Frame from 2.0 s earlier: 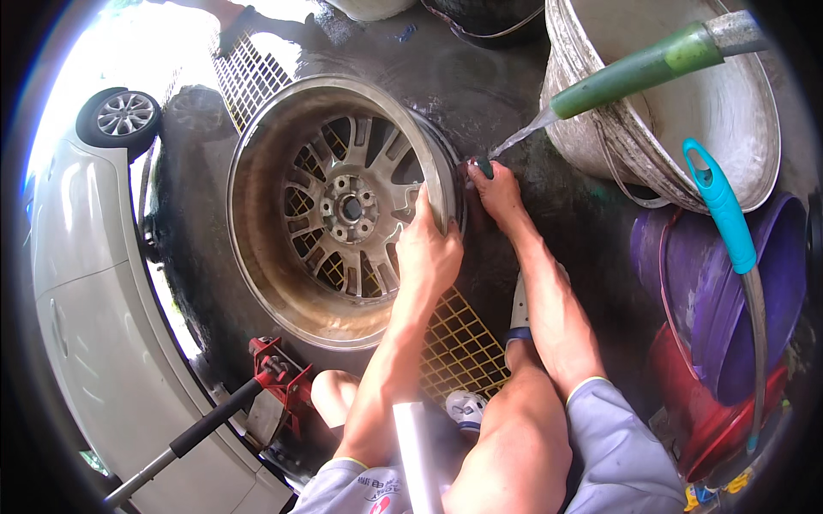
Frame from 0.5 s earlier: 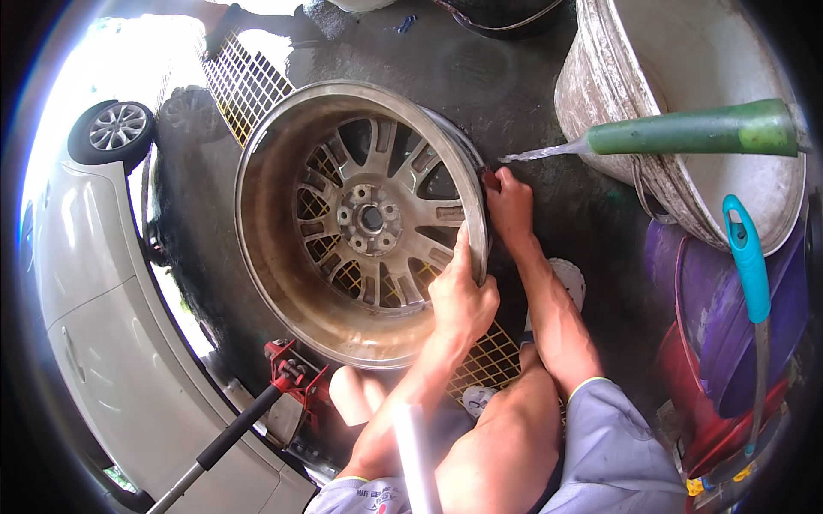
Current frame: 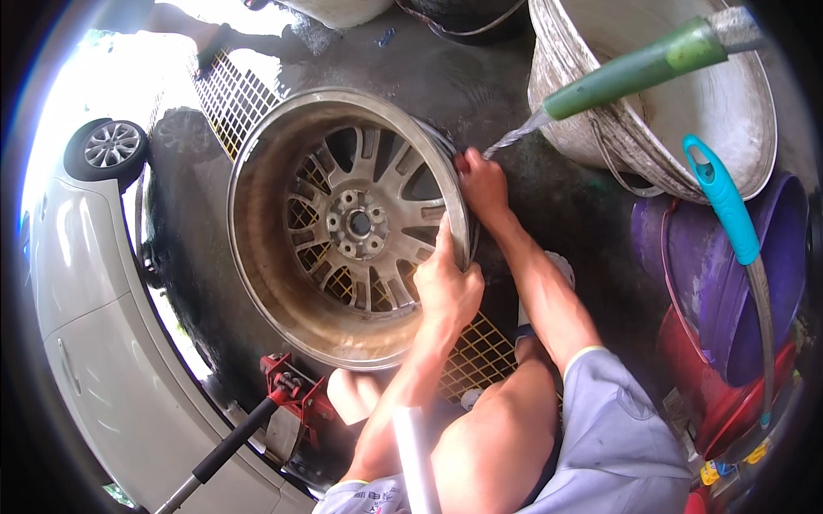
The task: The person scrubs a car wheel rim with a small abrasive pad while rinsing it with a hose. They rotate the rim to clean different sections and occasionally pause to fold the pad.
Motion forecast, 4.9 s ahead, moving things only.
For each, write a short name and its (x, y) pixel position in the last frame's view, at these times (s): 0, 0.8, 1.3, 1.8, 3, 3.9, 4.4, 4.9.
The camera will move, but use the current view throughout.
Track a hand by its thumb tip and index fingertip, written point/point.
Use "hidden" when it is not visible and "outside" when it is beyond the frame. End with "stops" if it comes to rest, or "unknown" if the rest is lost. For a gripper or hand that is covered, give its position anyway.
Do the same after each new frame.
small dark red abrasive pad: (460, 161) (457, 163) (446, 144) (443, 130) (440, 128) (441, 132) (450, 156) (444, 134)
right hand: (458, 156)/(466, 161) (453, 160)/(467, 158) (448, 142)/(460, 140) (443, 133)/(455, 133) (439, 131)/(452, 129) (441, 138)/(456, 139) (447, 147)/(461, 147) (438, 131)/(454, 131)

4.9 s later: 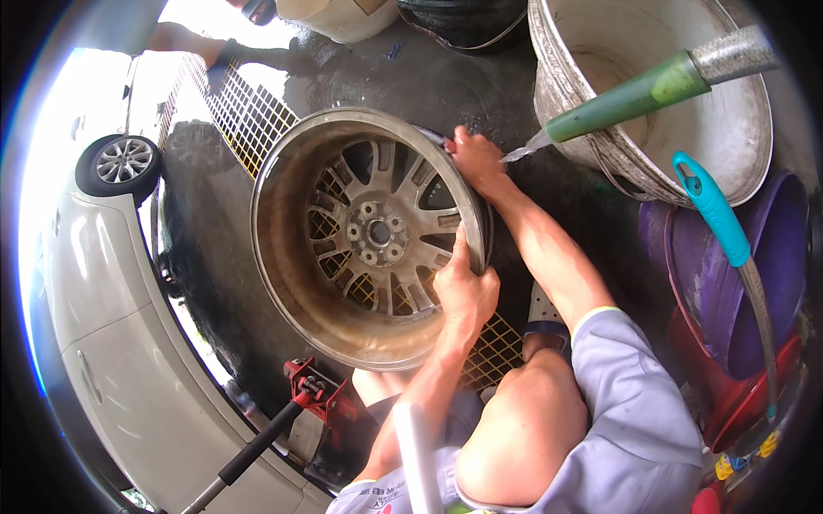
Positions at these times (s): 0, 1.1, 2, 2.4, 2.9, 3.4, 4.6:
small dark red abrasive pad: (450, 145) (462, 170) (457, 159) (457, 162) (452, 143) (451, 141) (480, 176)
right hand: (445, 143)/(459, 141) (454, 162)/(470, 162) (452, 154)/(468, 152) (454, 157)/(468, 157) (445, 144)/(461, 144) (449, 144)/(463, 142) (473, 177)/(485, 182)

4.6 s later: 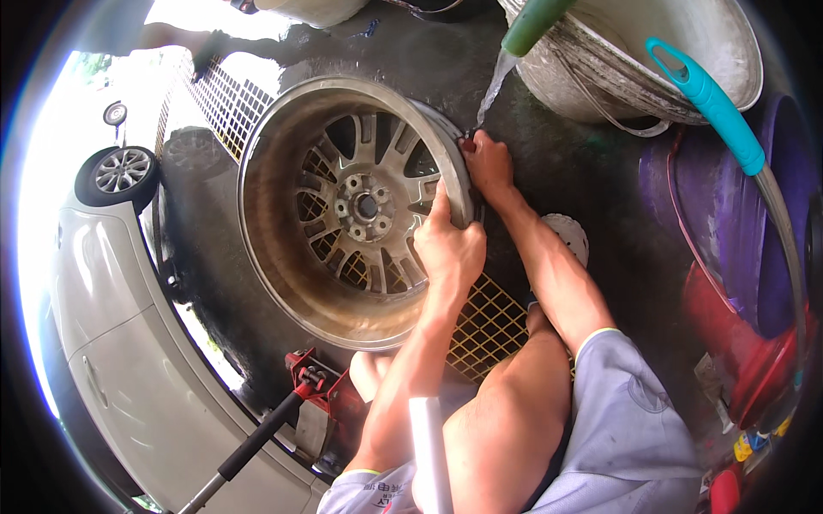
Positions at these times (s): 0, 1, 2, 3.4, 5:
alloy car wheel rim: (359, 211) (352, 217) (361, 210) (344, 221) (348, 214)
small dark red abrasive pad: (468, 140) (464, 147) (460, 123) (460, 166) (450, 133)
right hand: (460, 142)/(474, 147) (459, 148)/(469, 154) (457, 126)/(467, 131) (457, 151)/(468, 156) (445, 130)/(457, 133)

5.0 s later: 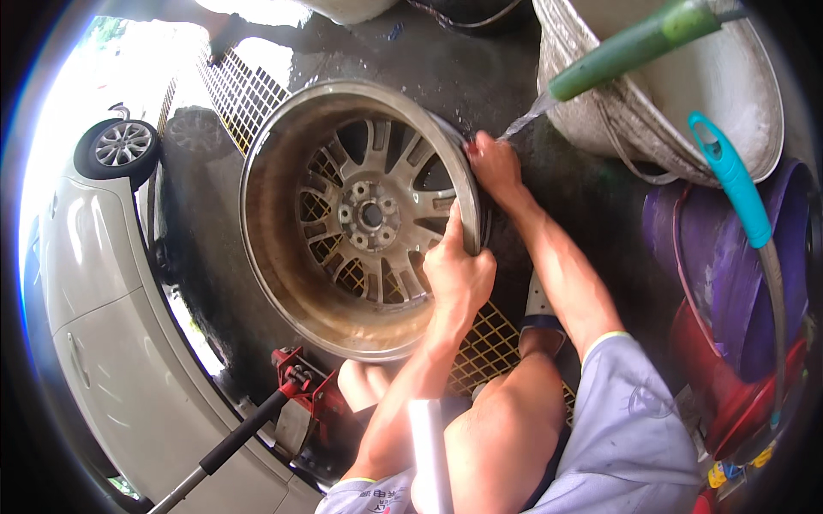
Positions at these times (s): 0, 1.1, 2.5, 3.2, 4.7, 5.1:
small dark red abrasive pad: (471, 146) (462, 135) (480, 131) (471, 119) (462, 111) (464, 106)
right hand: (466, 143)/(477, 147) (458, 134)/(470, 137) (471, 146)/(485, 118) (473, 137)/(484, 108) (463, 129)/(474, 127) (465, 129)/(480, 128)

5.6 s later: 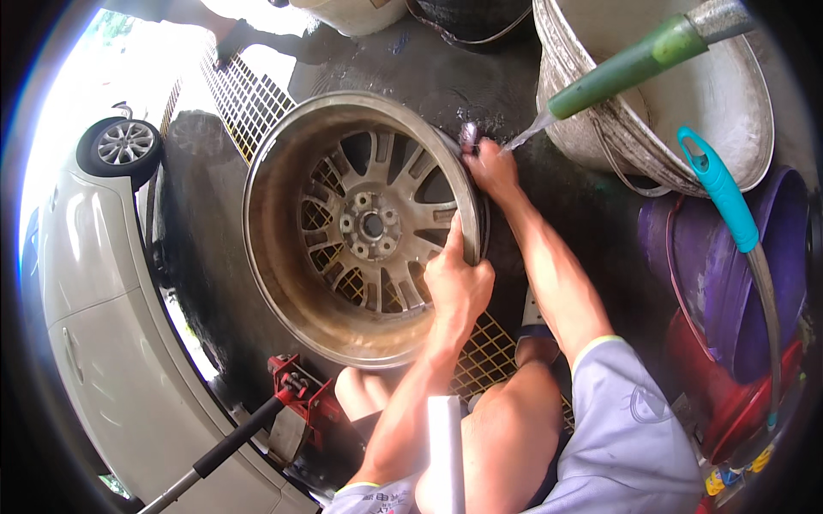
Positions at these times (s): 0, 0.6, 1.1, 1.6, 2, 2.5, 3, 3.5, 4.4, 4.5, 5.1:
small dark red abrasive pad: (469, 137) (471, 123) (496, 158) (499, 168) (495, 169) (484, 141) (491, 160) (482, 156) (491, 170) (481, 136) (492, 163)
right hand: (465, 158)/(482, 155) (466, 140)/(482, 139) (480, 170)/(496, 175) (482, 179)/(493, 180) (479, 179)/(488, 174) (476, 159)/(490, 157) (479, 175)/(489, 171) (476, 170)/(488, 172) (479, 185)/(488, 181) (472, 150)/(484, 149) (482, 181)/(488, 175)

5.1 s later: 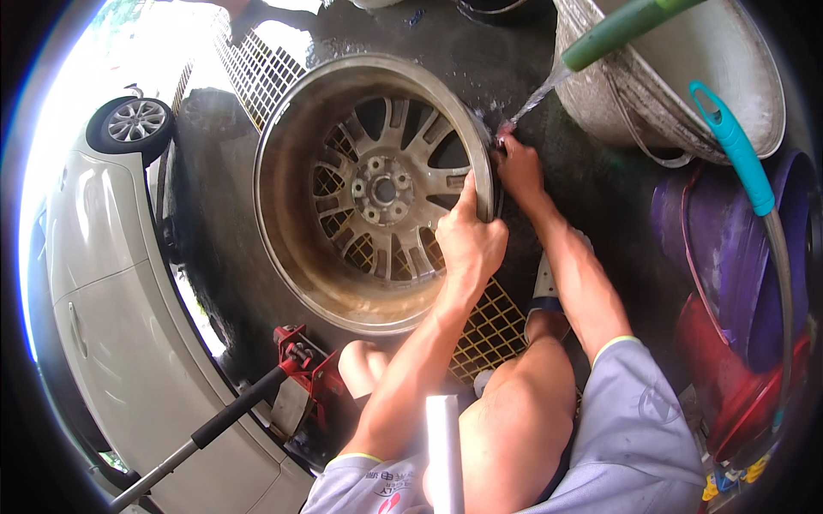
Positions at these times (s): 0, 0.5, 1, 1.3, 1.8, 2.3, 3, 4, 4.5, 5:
small dark red abrasive pad: (503, 132) (484, 108) (502, 137) (508, 130) (500, 130) (504, 180) (509, 168) (504, 139) (497, 128) (497, 115)
left hand: (482, 215)/(473, 173) (484, 211)/(472, 169) (483, 217)/(469, 167) (499, 199)/(487, 171) (488, 200)/(479, 171) (488, 201)/(476, 171) (483, 218)/(469, 171) (481, 214)/(468, 167) (483, 220)/(467, 167) (489, 213)/(477, 169)
right hand: (492, 150)/(499, 145) (483, 127)/(487, 120) (492, 150)/(496, 146) (502, 142)/(506, 140) (494, 142)/(495, 135) (497, 183)/(499, 178) (495, 173)/(498, 167) (488, 146)/(495, 144) (486, 136)/(494, 135) (488, 127)/(492, 125)

